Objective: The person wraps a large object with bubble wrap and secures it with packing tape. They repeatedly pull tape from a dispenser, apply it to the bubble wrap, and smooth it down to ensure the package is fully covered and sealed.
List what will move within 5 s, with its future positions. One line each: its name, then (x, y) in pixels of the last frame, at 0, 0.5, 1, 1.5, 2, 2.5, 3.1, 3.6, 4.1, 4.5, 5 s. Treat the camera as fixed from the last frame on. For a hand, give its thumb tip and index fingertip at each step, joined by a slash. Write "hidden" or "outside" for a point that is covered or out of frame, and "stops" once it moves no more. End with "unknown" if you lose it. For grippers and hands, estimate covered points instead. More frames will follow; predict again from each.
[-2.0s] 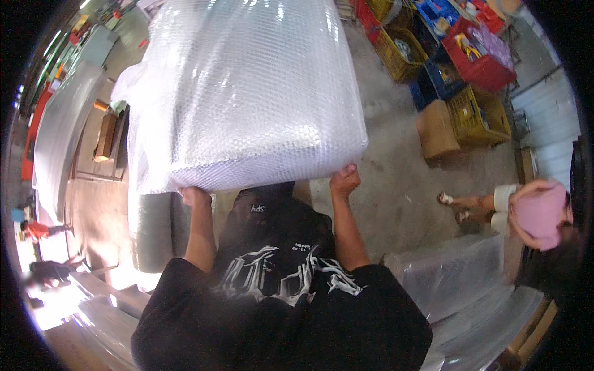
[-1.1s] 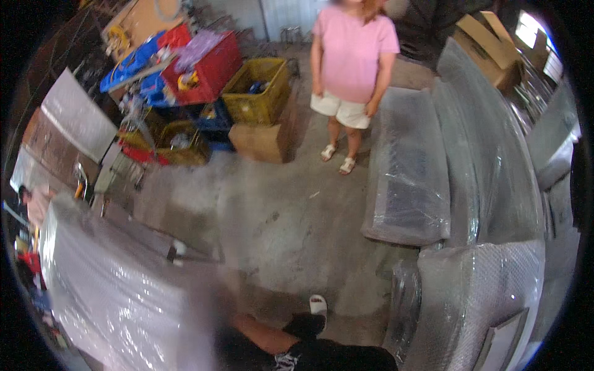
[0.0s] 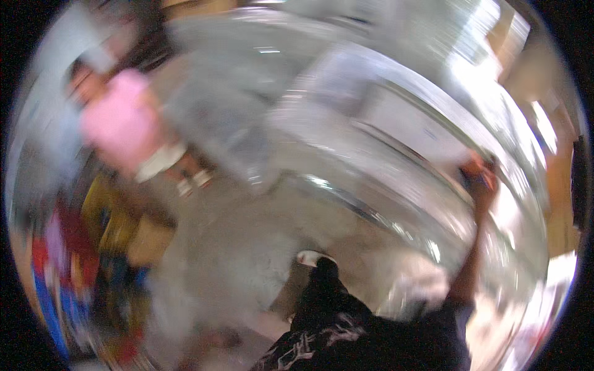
orange and blue tape dispenser: (475, 172) (375, 267) (268, 324) (256, 347) (265, 332) (267, 332) (278, 315) (283, 270) (305, 370) (306, 349) (317, 334)
left hand: (240, 336)/(232, 338) (255, 323)/(249, 323) (247, 337)/(241, 335) (246, 336)/(240, 336) (240, 338)/(233, 341) (270, 351)/(256, 342) (273, 345)/(265, 343) (333, 358)/(314, 356) outside outside (301, 347)/(289, 346)
right hand: (434, 166)/(431, 147) (314, 182)/(311, 167) (282, 327)/(266, 318) (256, 352)/(258, 343) (266, 333)/(259, 331) (271, 332)/(263, 329) (271, 315)/(281, 312) (275, 270)/(287, 270) outside/(307, 366) (305, 350)/(301, 348) (308, 336)/(319, 327)

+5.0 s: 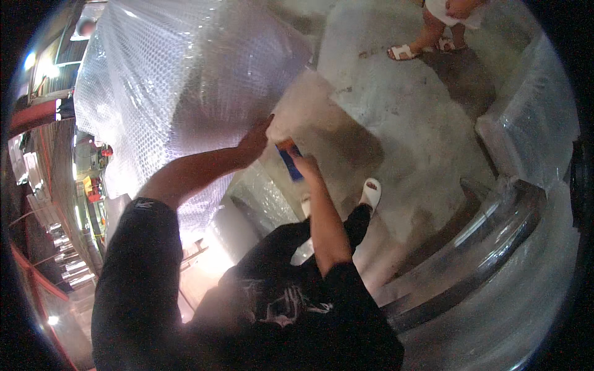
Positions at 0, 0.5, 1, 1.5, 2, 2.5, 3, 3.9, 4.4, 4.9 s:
orange and blue tape dispenser: (291, 158) (206, 191) (270, 179) (300, 211) (236, 182) (310, 81) (340, 33) (328, 34) (341, 34) (359, 42)
large bubble wrap sheet: (186, 93) (194, 135) (190, 123) (196, 128) (209, 125) (202, 94) (184, 103) stops
left hand: (272, 137)/(276, 120) (211, 215)/(220, 199) (247, 184)/(251, 168) (249, 222)/(247, 213) (200, 215)/(205, 202) (198, 221)/(201, 206) (206, 232)/(198, 212) (319, 52)/(330, 60) (311, 71)/(324, 76) (301, 37)/(307, 42)
right hand: (289, 147)/(300, 162) (199, 198)/(212, 188) (260, 178)/(279, 179) (293, 210)/(300, 216) (235, 202)/(239, 187) (297, 106)/(318, 80) (331, 57)/(342, 26) (349, 51)/(331, 24) (340, 45)/(345, 30) (348, 35)/(374, 50)

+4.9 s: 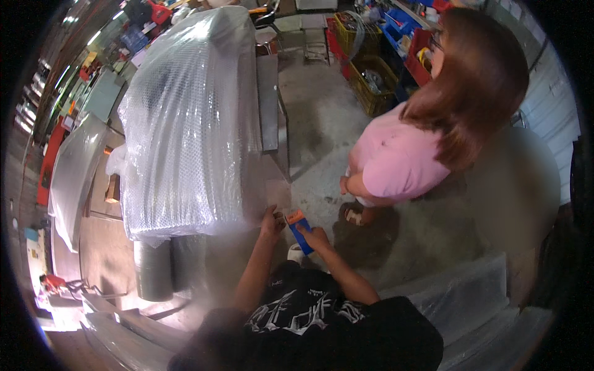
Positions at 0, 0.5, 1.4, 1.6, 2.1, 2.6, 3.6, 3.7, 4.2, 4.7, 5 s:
orange and blue tape dispenser: (301, 231) (304, 189) (328, 148) (327, 139) (324, 108) (332, 102) (269, 24) (254, 19) (220, 20) stops
large bubble wrap sheet: (193, 134) (193, 134) (193, 134) (193, 134) (193, 134) (193, 134) (193, 134) (193, 134) (193, 134) (207, 25) (214, 16)
left hand: (274, 206)/(278, 205) (217, 185)/(190, 168) (220, 186)/(195, 179) (209, 181)/(188, 180) (153, 137)/(134, 140) (194, 38)/(177, 46) (185, 49)/(172, 60) (187, 51)/(173, 62) (202, 30)/(202, 41) (245, 11)/(245, 18) (243, 10)/(245, 15)
right hand: (296, 227)/(307, 237) (299, 181)/(302, 193) (324, 137)/(326, 149) (323, 127)/(325, 139) (322, 97)/(323, 108) (328, 92)/(333, 104) (267, 21)/(269, 22) (253, 16)/(254, 17) (221, 20)/(217, 18) (215, 22)/(216, 27) (215, 11)/(211, 18)

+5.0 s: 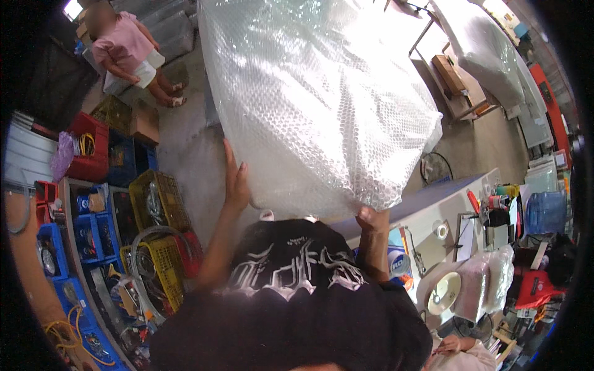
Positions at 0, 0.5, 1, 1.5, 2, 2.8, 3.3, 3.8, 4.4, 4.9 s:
large bubble wrap sheet: (311, 107) (329, 138) (309, 144) (325, 114) (338, 121) (332, 99) (325, 83) (325, 99) (312, 109) (310, 107)
left hand: (240, 162)/(227, 136) (282, 203)/(257, 162) (260, 193)/(236, 170) (260, 207)/(245, 201) (253, 222)/(247, 212) (262, 219)/(248, 211) (261, 210)/(250, 202) (263, 223)/(250, 224) (265, 216)/(258, 207) (258, 197)/(249, 182)
right hand: (365, 194)/(365, 168) (342, 242)/(350, 202) (281, 244)/(277, 231) (410, 171)/(391, 162) (426, 163)/(419, 157) (403, 157)/(386, 157) (400, 159)/(385, 161) (407, 166)/(392, 167) (402, 155)/(393, 152) (427, 209)/(432, 207)

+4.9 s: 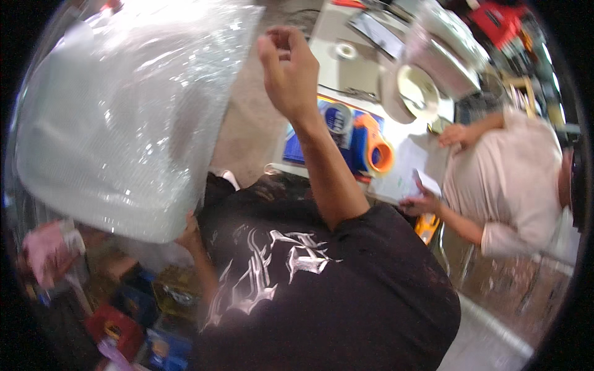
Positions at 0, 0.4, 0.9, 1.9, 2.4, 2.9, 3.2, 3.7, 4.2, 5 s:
orange and blue tape dispenser: (370, 148) (366, 135) (323, 189) (215, 193) (228, 187) (257, 199) (244, 196) (237, 148) (201, 146) (208, 146)
large bubble wrap sheet: (130, 121) (133, 137) (133, 152) (126, 148) (129, 143) (128, 134) (128, 129) (137, 127) (133, 132) (135, 134)
left hand: (191, 211)/(175, 211) (193, 209)/(177, 213) (204, 203)/(190, 198) (202, 248)/(195, 232) (198, 209)/(200, 189) (231, 204)/(225, 199) (214, 127)/(218, 113) (218, 112)/(213, 98) (219, 107)/(213, 94) (215, 98)/(217, 81)
right hand: (269, 49)/(278, 42) (353, 142)/(378, 143) (314, 210)/(330, 181) (211, 200)/(213, 189) (218, 188)/(232, 188) (251, 199)/(256, 192) (247, 203)/(247, 192) (236, 151)/(237, 147) (199, 143)/(213, 148) (205, 145)/(210, 148)

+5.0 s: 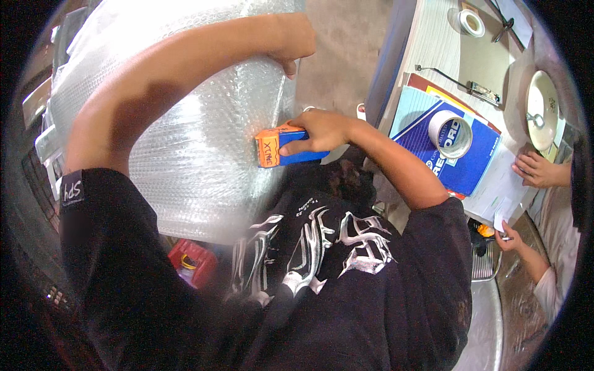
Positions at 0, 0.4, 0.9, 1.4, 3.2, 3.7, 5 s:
orange and blue tape dispenser: (288, 146) (292, 140) (312, 116) (326, 109) (318, 56) (340, 55) outside
large bubble wrap sheet: (195, 125) (192, 125) (178, 97) (180, 104) (160, 68) (161, 76) (156, 75)
left hand: (288, 77)/(286, 50) (287, 74)/(283, 48) (283, 66)/(282, 46) (280, 158)/(279, 140) (319, 12)/(313, 11) (358, 55)/(356, 42) (221, 216)/(197, 199)
right hand: (284, 156)/(291, 141) (290, 150)/(286, 133) (301, 123)/(317, 120) (309, 111)/(321, 107) (306, 53)/(326, 62) (325, 54)/(344, 58) outside

